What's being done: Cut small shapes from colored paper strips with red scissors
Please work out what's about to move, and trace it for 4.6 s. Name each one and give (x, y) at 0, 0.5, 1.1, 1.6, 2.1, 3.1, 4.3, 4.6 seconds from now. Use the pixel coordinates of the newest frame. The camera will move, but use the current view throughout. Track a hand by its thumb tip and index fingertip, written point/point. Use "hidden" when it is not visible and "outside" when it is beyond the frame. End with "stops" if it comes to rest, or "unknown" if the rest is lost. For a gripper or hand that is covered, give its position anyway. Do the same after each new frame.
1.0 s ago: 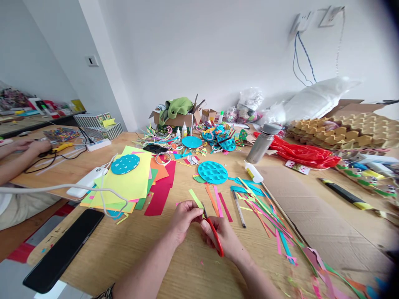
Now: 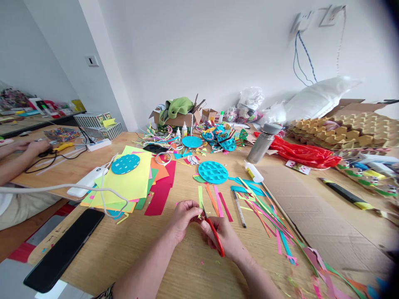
light green paper strip: (201, 197) (203, 198) (204, 198) (208, 200) (208, 200) (213, 210) (214, 215) (215, 215)

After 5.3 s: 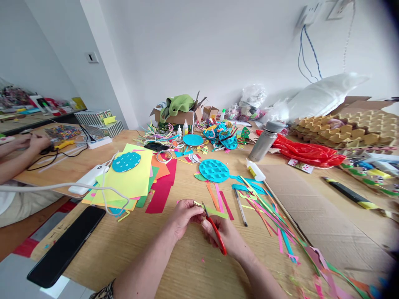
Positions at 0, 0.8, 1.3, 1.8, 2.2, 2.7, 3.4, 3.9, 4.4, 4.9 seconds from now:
red-handled scissors: (214, 228) (214, 228) (215, 227) (215, 227) (224, 241) (222, 231) (222, 231) stops
light green paper strip: (216, 213) (216, 219) (216, 219) (213, 218) (202, 206) (204, 208) stops
left hand: (206, 210)/(204, 212) (205, 210)/(202, 213) (205, 211)/(202, 213) (204, 208)/(202, 210) (198, 202)/(196, 203) (204, 207)/(200, 210) (207, 211)/(204, 214) stops
right hand: (200, 222)/(208, 233) (200, 223)/(207, 232) (201, 222)/(209, 233) (202, 221)/(208, 234) (213, 235)/(219, 257) (210, 224)/(217, 246) (208, 224)/(215, 244) stops

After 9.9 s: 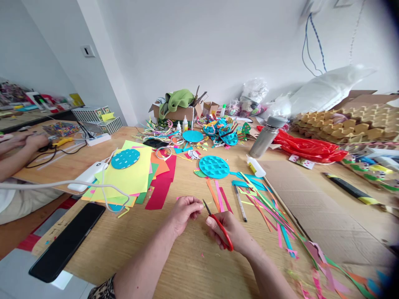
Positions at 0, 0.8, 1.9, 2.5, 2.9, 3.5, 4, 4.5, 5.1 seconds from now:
red-handled scissors: (218, 224) (223, 216) (232, 209) (233, 208) (233, 207) (221, 218) (231, 211) stops
light green paper strip: (206, 211) (206, 211) (208, 214) (207, 212) (206, 212) (210, 213) (213, 214) (212, 212) (212, 209)
small light green paper cutout: (202, 205) (183, 203) (183, 203) (183, 203) (183, 203) (183, 203) hidden hidden hidden
left hand: (205, 206)/(202, 209) (180, 201)/(179, 204) (203, 213)/(206, 214) (202, 213)/(207, 213) (202, 213)/(203, 214) (205, 215)/(209, 218) (208, 212)/(210, 207) (203, 207)/(205, 209) (210, 206)/(209, 210)
right hand: (203, 221)/(215, 238) (209, 210)/(218, 226) (220, 201)/(226, 216) (219, 201)/(229, 213) (219, 201)/(229, 213) (211, 213)/(214, 218) (214, 206)/(216, 210) (217, 202)/(213, 212) (212, 207)/(216, 208)

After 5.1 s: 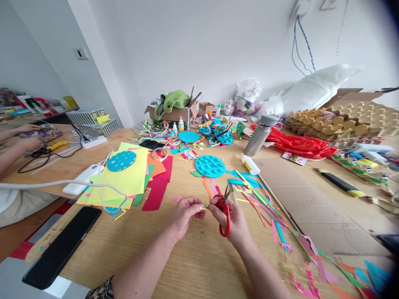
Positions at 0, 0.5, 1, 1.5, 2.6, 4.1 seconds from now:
red-handled scissors: (224, 209) (222, 209) (209, 220) (218, 219) (210, 225) (212, 224)
light green paper strip: (205, 207) (193, 212) (197, 203) (199, 202) (190, 191) (193, 197)
left hand: (205, 205)/(204, 208) (199, 200)/(197, 202) (193, 194)/(191, 199) (199, 206)/(196, 208) (197, 198)/(193, 201) (202, 203)/(198, 209)
right hand: (207, 205)/(211, 206) (206, 204)/(211, 209) (207, 213)/(206, 216) (204, 217)/(207, 217) (194, 216)/(203, 237) (196, 215)/(202, 230)

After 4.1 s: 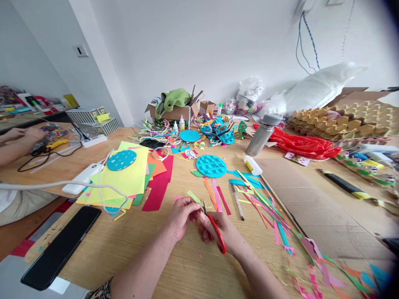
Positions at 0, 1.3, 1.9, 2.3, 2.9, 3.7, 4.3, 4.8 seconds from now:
light green paper strip: (194, 198) (193, 198) (194, 198) (195, 197) (198, 196) (198, 196) (202, 196) (203, 196)

